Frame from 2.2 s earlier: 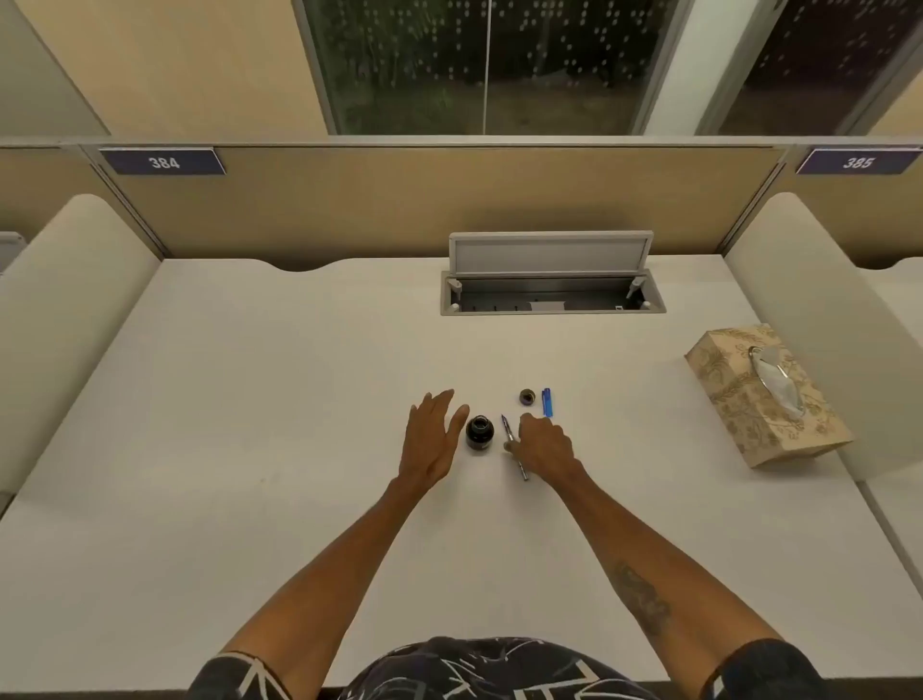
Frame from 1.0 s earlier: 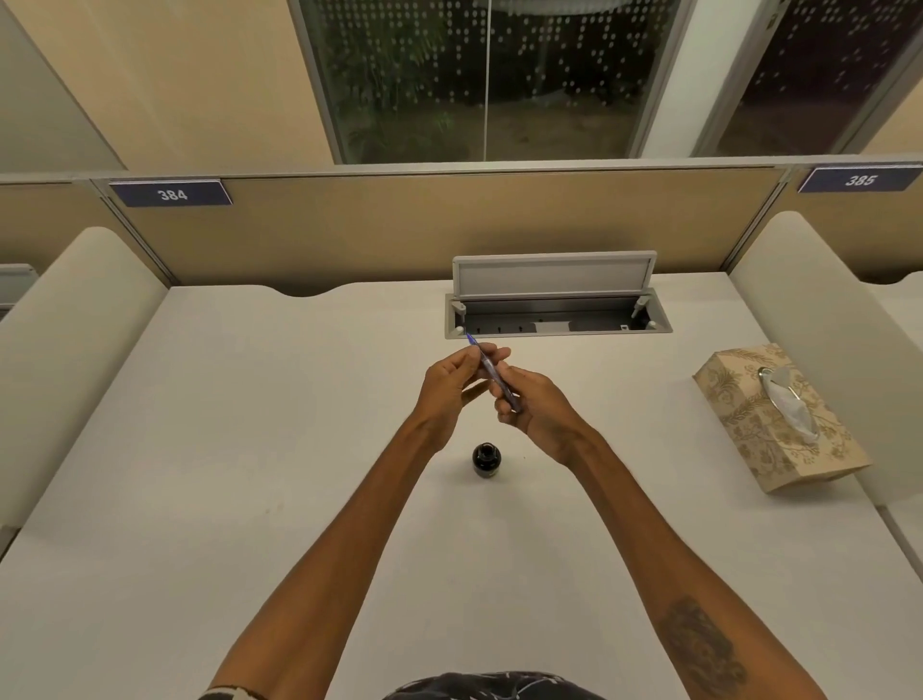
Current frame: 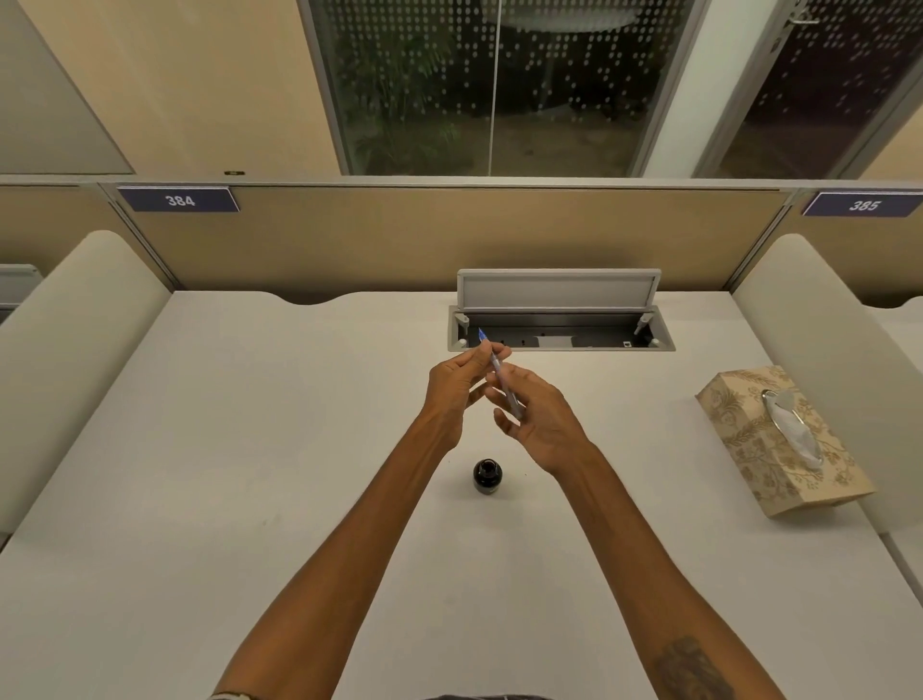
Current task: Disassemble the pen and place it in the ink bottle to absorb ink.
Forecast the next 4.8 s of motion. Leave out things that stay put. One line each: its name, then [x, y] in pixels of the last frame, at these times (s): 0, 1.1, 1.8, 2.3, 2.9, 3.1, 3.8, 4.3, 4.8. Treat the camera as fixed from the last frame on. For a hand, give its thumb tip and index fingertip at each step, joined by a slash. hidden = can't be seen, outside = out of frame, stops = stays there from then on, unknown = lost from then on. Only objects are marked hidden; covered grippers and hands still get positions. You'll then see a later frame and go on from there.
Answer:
pen nib section with red-ended ink converter: [492, 354] [492, 352] [485, 359] [514, 378] [507, 453] [502, 453] stops
gray-blue pen barrel: [512, 398] [512, 399] [539, 425] [578, 404] [549, 436] [537, 434] [524, 432] stops
left hand: [485, 348]/[502, 354] [485, 347]/[502, 353] [467, 343]/[486, 344] [486, 375]/[496, 380] [479, 445]/[486, 444] [487, 456]/[491, 451] [494, 464]/[495, 455] stops
right hand: [505, 364]/[493, 368] [504, 367]/[491, 373] [518, 375]/[508, 387] [554, 387]/[545, 390] [529, 436]/[526, 446] [517, 434]/[516, 444] [508, 436]/[505, 443] [503, 438]/[506, 440] [509, 442]/[513, 447]

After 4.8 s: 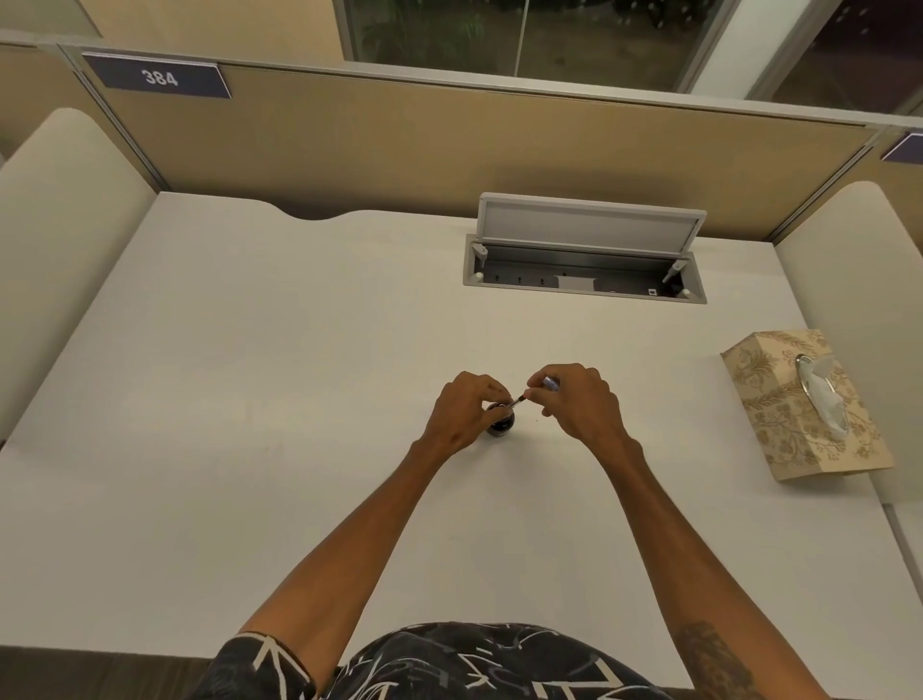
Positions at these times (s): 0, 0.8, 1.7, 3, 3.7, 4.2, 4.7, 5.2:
right hand: [530, 390]/[533, 396] [525, 377]/[550, 408] [532, 380]/[542, 393] [529, 383]/[543, 400] stops

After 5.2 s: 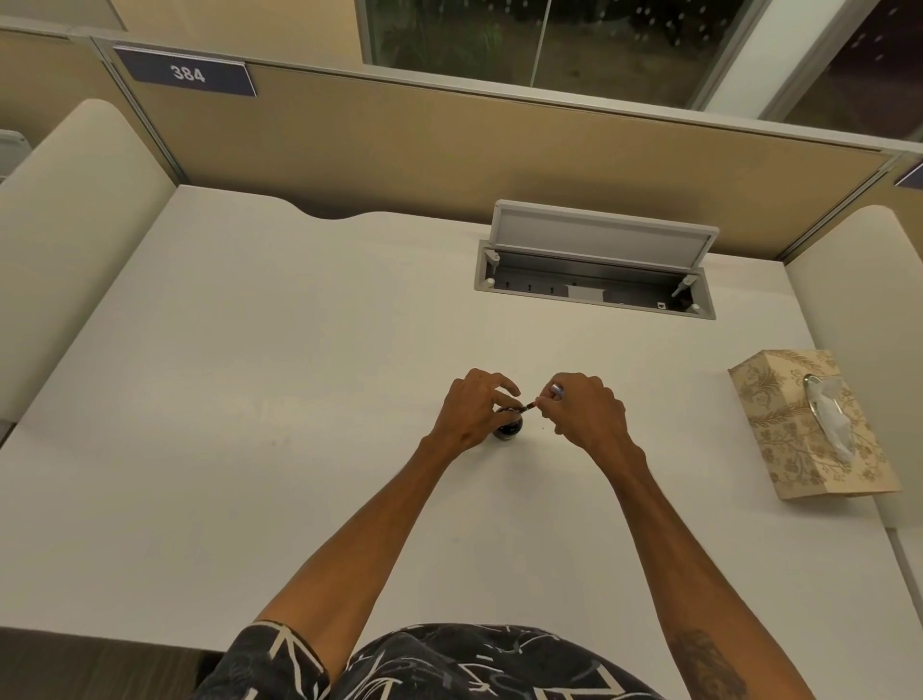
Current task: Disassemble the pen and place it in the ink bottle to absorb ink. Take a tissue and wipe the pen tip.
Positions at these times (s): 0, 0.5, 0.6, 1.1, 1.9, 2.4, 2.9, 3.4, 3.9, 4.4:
pen nib section with red-ended ink converter: [521, 410] [519, 410] [520, 410] [525, 410] [533, 410] [543, 374] [541, 374] [569, 394] [594, 404] [611, 406]
gray-blue pen barrel: [557, 391] [548, 394] [549, 393] [556, 392] [569, 398] [604, 410] [596, 442] hidden hidden hidden
left hand: [518, 411]/[516, 402] [519, 409]/[518, 404] [519, 410]/[519, 406] [508, 398]/[511, 384] [490, 387]/[494, 382] [530, 381]/[534, 403] [537, 357]/[546, 355] [567, 374]/[577, 375] [593, 383]/[606, 386] [608, 385]/[624, 390]
right hand: [545, 401]/[546, 409] [536, 402]/[533, 404] [536, 403]/[533, 405] [548, 402]/[540, 409] [557, 406]/[550, 413] [575, 391]/[569, 388] [594, 392]/[574, 402] [748, 383]/[739, 378] [822, 425]/[855, 411] [871, 413]/[862, 411]

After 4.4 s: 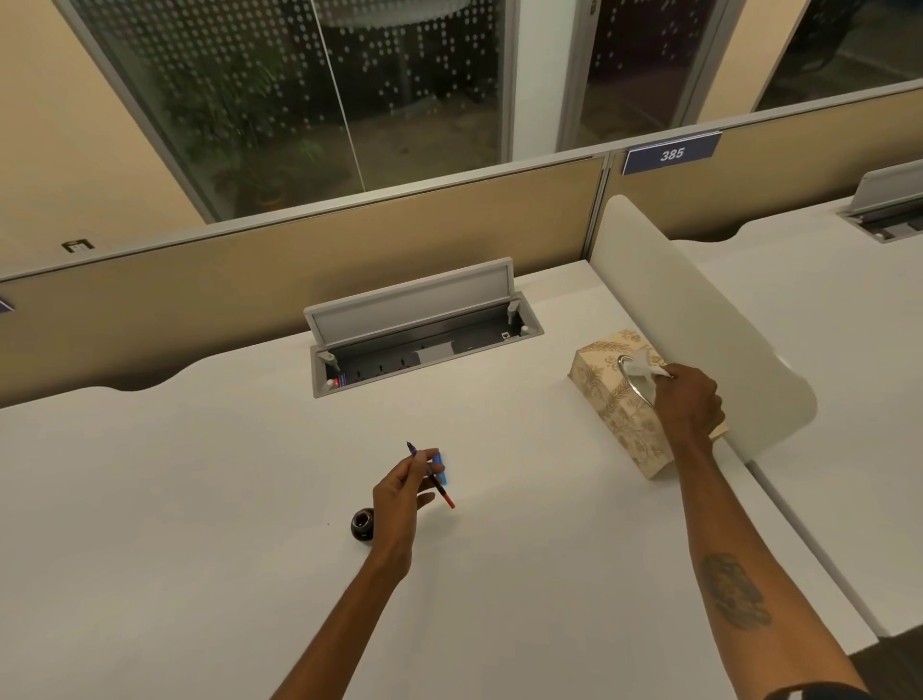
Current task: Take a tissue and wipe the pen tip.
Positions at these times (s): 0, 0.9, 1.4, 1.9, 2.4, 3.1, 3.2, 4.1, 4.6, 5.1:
pen nib section with red-ended ink converter: [431, 475] [439, 480] [444, 475] [439, 473] [402, 485] [314, 494] [314, 491] [325, 477] [321, 469] [333, 461]
white tissue: [643, 371] [643, 368] [670, 369] [598, 380] [466, 417] [359, 451] [356, 452] [358, 448] [343, 451] [347, 437]
left hand: [421, 456]/[439, 454] [428, 459]/[444, 457] [434, 457]/[452, 455] [431, 455]/[446, 451] [393, 464]/[414, 460] [312, 470]/[323, 460] [312, 468]/[325, 460] [325, 462]/[330, 448] [333, 459]/[324, 456] [334, 458]/[330, 455]
right hand: [661, 377]/[658, 376] [637, 382]/[667, 370] [661, 358]/[685, 371] [595, 369]/[601, 370] [458, 406]/[485, 379] [376, 430]/[400, 378] [346, 468]/[361, 396] [351, 434]/[354, 432] [357, 427]/[345, 442] [374, 419]/[353, 430]

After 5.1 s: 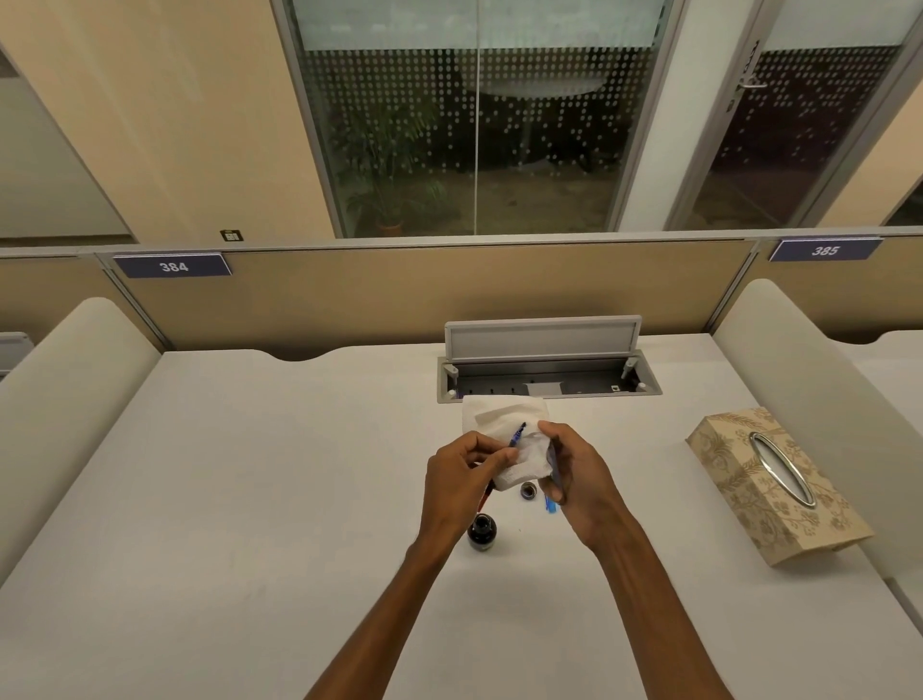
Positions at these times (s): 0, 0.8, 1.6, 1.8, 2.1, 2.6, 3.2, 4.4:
pen nib section with red-ended ink converter: [506, 455] [510, 441] [509, 440] [511, 441] [510, 442] [507, 442] [516, 433] [530, 442]
gray-blue pen barrel: [554, 463] [558, 461] [562, 460] [571, 461] [573, 462] [575, 468] [578, 434] [582, 424]
white tissue: [509, 439] [523, 423] [531, 424] [536, 423] [539, 420] [531, 422] [529, 422] [536, 407]
left hand: [511, 452]/[502, 449] [517, 443]/[508, 429] [518, 444]/[501, 439] [519, 441]/[509, 433] [519, 434]/[508, 424] [513, 432]/[505, 419] [524, 433]/[511, 414] [528, 423]/[529, 413]
right hand: [549, 427]/[528, 432] [561, 427]/[541, 435] [564, 424]/[546, 425] [569, 421]/[556, 421] [566, 418]/[572, 404] [553, 423]/[554, 421] [550, 423]/[550, 419] [555, 409]/[549, 401]

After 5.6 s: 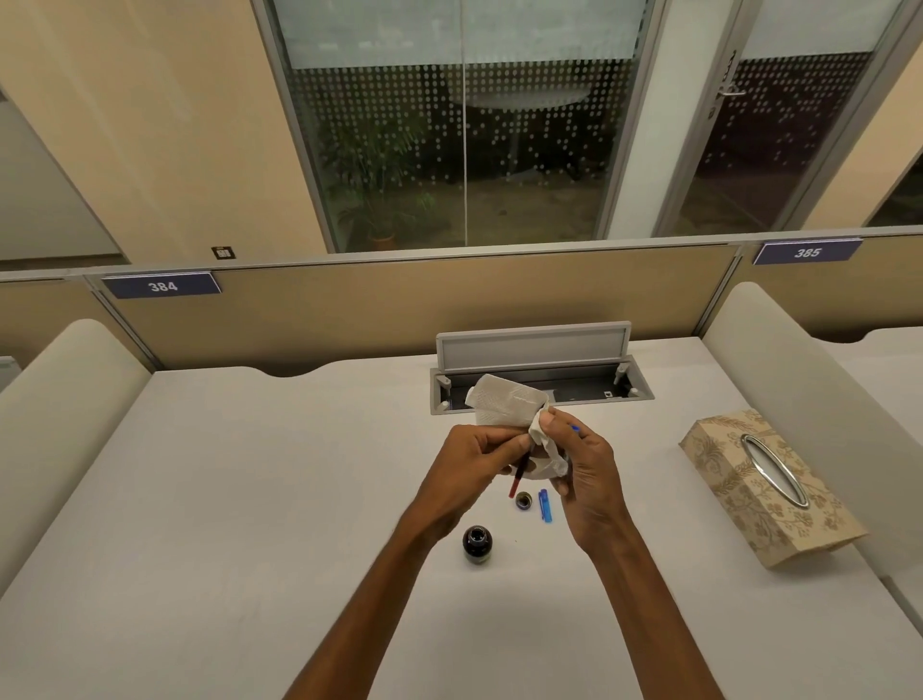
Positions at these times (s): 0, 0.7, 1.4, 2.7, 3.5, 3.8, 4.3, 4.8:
pen nib section with red-ended ink converter: [524, 460] [500, 452] [506, 428] [498, 451] [498, 441] [505, 432] [463, 412] [457, 406]
gray-blue pen barrel: [575, 432] [582, 456] [573, 434] [588, 443] [583, 441] [554, 456] [508, 477] [506, 462]
white tissue: [525, 420] [538, 404] [513, 430] [523, 430] [517, 426] [482, 440] [460, 444] [456, 446]
left hand: [524, 440]/[529, 433] [511, 445]/[498, 438] [512, 430]/[501, 426] [498, 439]/[494, 420] [488, 429]/[503, 418] [489, 417]/[509, 411] [452, 404]/[464, 396] [444, 399]/[453, 395]
right hand: [547, 414]/[533, 413] [565, 409]/[564, 401] [530, 419]/[533, 412] [549, 424]/[555, 412] [535, 426]/[541, 419] [510, 434]/[512, 428] [492, 478]/[490, 461] [501, 460]/[503, 450]

